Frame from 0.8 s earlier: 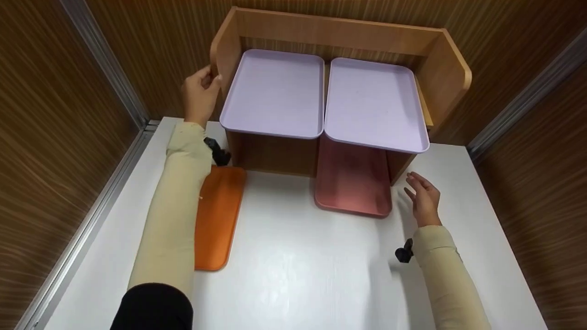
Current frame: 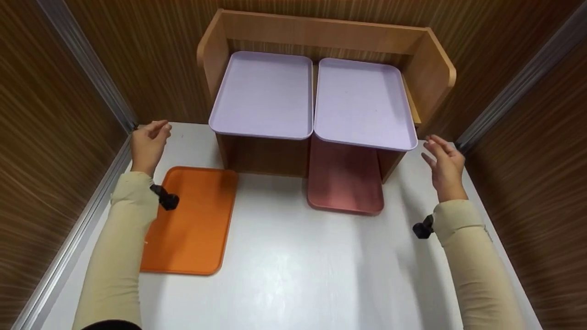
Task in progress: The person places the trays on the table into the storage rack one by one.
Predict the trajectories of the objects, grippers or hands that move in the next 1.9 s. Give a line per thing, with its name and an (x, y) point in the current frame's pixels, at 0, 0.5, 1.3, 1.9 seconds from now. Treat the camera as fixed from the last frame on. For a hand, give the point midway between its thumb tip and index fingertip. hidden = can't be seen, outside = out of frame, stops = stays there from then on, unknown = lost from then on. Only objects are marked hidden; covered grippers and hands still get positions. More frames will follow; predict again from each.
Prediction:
left hand: (174, 122) (162, 163) (154, 201) (154, 212)
right hand: (432, 135) (451, 97) (450, 71) (448, 73)

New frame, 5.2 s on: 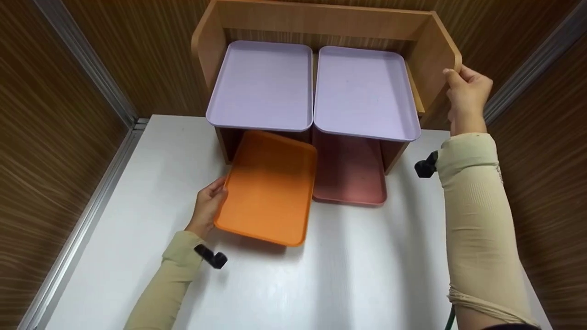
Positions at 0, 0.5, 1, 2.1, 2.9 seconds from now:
orange tray: hidden (269, 166) (271, 154) stops

